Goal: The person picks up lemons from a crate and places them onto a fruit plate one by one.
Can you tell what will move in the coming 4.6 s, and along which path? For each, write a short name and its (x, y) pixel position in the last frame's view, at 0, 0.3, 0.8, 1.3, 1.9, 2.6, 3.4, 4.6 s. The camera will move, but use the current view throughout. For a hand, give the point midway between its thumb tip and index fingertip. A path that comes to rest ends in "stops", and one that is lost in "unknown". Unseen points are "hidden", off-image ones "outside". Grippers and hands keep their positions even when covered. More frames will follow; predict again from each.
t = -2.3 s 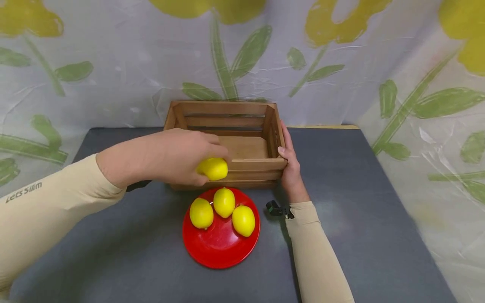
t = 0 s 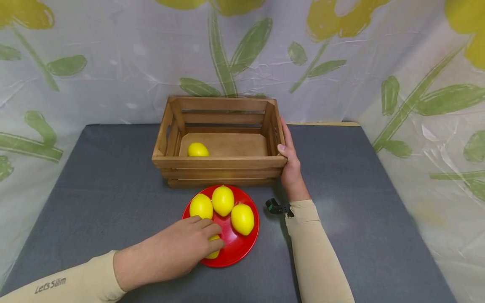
yellow lemon: (198, 151) (198, 151) (198, 151) (198, 151) (198, 151) (198, 151) (200, 152) (216, 131)
left hand: (208, 259) (210, 253) (211, 222) (214, 162) (217, 140) (209, 149) (204, 156) (216, 137)

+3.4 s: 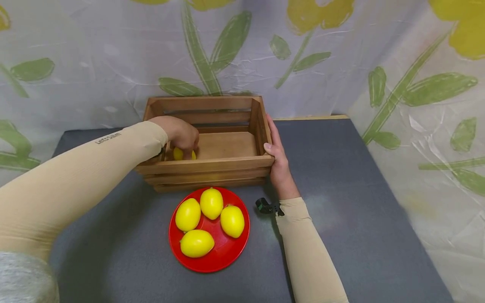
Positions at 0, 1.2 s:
yellow lemon: (184, 154) (197, 133)
left hand: (190, 158) (199, 139)

